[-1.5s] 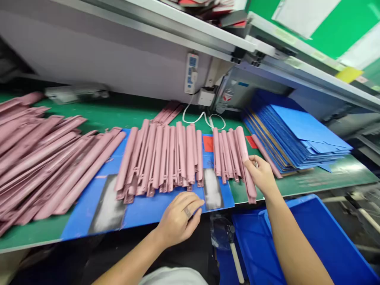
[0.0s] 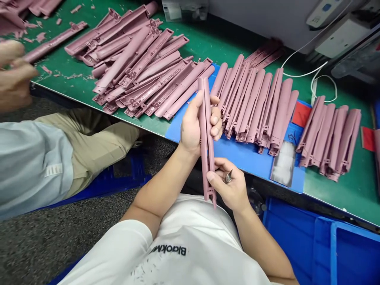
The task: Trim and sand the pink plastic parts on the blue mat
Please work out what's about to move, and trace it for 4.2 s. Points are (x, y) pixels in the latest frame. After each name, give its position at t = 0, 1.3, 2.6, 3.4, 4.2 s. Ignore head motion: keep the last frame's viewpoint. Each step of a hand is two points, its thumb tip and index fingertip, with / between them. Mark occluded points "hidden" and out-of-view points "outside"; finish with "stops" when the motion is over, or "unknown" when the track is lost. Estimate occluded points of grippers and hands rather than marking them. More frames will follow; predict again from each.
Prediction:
pink plastic shell: (206, 141) (208, 156) (206, 155) (211, 155) (217, 161)
small metal trimming knife: (228, 177) hidden (210, 185) (220, 183) (226, 173)
left hand: (197, 86)/(216, 100) (225, 89)/(226, 96) (223, 89)/(223, 104) (217, 84)/(227, 90) (215, 83)/(230, 85)
right hand: (206, 173)/(204, 165) (209, 179)/(204, 175) (220, 184)/(211, 180) (204, 202)/(212, 182) (215, 176)/(213, 177)

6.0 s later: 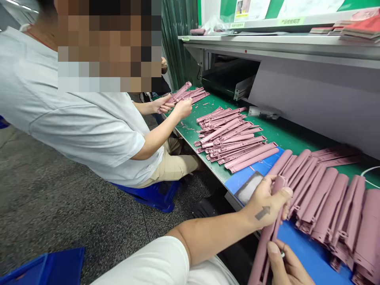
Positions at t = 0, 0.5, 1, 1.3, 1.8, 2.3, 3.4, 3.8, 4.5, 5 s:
pink plastic shell: (269, 234) (264, 241) (261, 212) (250, 231) (258, 225) (264, 228) (268, 227) (275, 236) (289, 227) (255, 278)
small metal trimming knife: (290, 253) (291, 253) (279, 262) (305, 272) (325, 245) (302, 221) (273, 243) (318, 264) (294, 254) (307, 262)
left hand: (295, 188)/(284, 184) (311, 199)/(291, 192) (263, 161)/(267, 172) (248, 203)/(249, 217) (264, 225)/(261, 225) (269, 229)/(269, 224) (274, 223)/(275, 227) (283, 230)/(278, 247) (278, 241)/(281, 234) (273, 244)/(256, 258)

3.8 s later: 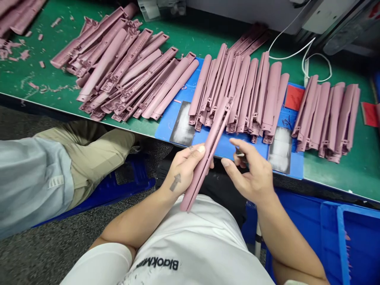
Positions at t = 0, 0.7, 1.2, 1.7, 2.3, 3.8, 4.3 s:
pink plastic shell: (206, 154) (209, 140) (197, 197) (193, 190) (194, 188) (241, 103) (238, 90)
pink plastic shell: (271, 97) (271, 97) (271, 97) (271, 97) (271, 97) (271, 97) (273, 104)
small metal trimming knife: (239, 152) (219, 159) (232, 156) (226, 156) (209, 168) (299, 117) (294, 131)
left hand: (208, 145)/(212, 161) (192, 164)/(205, 150) (202, 163)/(200, 180) (202, 142)/(195, 163) (200, 143)/(195, 162) (244, 142)/(256, 119) (260, 139)/(269, 106)
right hand: (223, 162)/(224, 141) (204, 166)/(219, 166) (216, 156)/(215, 160) (224, 160)/(218, 157) (222, 169)/(208, 163) (279, 107)/(275, 122) (277, 118)/(276, 135)

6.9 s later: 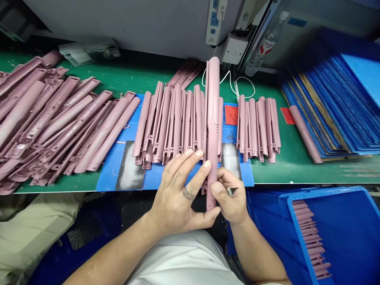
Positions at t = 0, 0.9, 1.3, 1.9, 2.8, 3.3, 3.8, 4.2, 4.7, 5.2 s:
pink plastic shell: (213, 133) (194, 149) (188, 151) (189, 150) (187, 147) (190, 145) (182, 139) (177, 138) (174, 138) (180, 144)
small metal trimming knife: (230, 191) (212, 197) (207, 168) (194, 170) (196, 219) (208, 177) (211, 202) (209, 204) (208, 226) (198, 159)
left hand: (217, 204)/(210, 165) (188, 104)/(206, 121) (183, 109)/(197, 126) (184, 110)/(199, 126) (179, 104)/(196, 121) (187, 111)/(202, 124) (168, 110)/(193, 117) (162, 108)/(189, 119) (156, 105)/(185, 115) (160, 107)/(186, 126)
right hand: (211, 184)/(209, 188) (202, 204)/(195, 194) (209, 172)/(201, 168) (208, 170)/(196, 172) (206, 211)/(197, 209) (186, 178)/(198, 180) (183, 206)/(190, 194) (183, 200)/(191, 177) (188, 213)/(186, 187) (203, 168)/(195, 162)

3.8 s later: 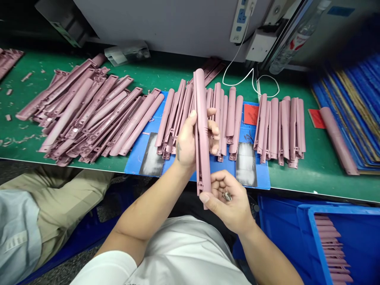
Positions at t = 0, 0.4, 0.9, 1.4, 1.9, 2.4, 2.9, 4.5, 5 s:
pink plastic shell: (202, 133) (198, 132) (195, 131) (199, 138) (199, 141) (196, 136) (211, 148) (299, 127) (299, 127)
pink plastic shell: (164, 118) (164, 118) (164, 118) (164, 118) (164, 118) (164, 118) (164, 118) (167, 117) (157, 120)
small metal trimming knife: (227, 196) (225, 197) (223, 216) (216, 153) (207, 155) (212, 193) (226, 191) (321, 154) (294, 162)
left hand: (193, 104)/(216, 112) (189, 102)/(211, 114) (185, 99)/(209, 109) (188, 101)/(209, 120) (195, 105)/(211, 124) (191, 102)/(208, 121) (205, 118)/(218, 127) (164, 138)/(159, 139) (156, 133)/(159, 131)
right hand: (200, 194)/(207, 185) (200, 190)/(208, 170) (204, 202)/(205, 177) (221, 163)/(214, 155) (217, 159)/(205, 154) (216, 192)/(204, 196) (210, 185)/(210, 183) (305, 145)/(303, 152) unknown

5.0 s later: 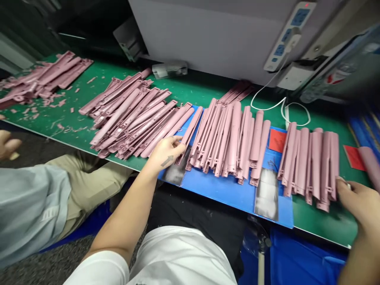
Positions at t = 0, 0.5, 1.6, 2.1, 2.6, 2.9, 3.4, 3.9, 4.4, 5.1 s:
pink plastic shell: (189, 135) (186, 140) (171, 161) (164, 180) (166, 186) (166, 186) (167, 183) (176, 183) (268, 140) (274, 139)
small metal trimming knife: (329, 207) (285, 211) (189, 214) (184, 205) (176, 192) (175, 197) (171, 227) (200, 224) (268, 163) hidden
left hand: (186, 145)/(187, 143) (183, 163)/(183, 150) (163, 175)/(171, 166) (164, 160)/(180, 165) (165, 158)/(181, 170) (166, 158)/(182, 170) (165, 155)/(182, 168) (174, 157)/(190, 168) (223, 187)/(235, 180) (249, 207)/(266, 211)

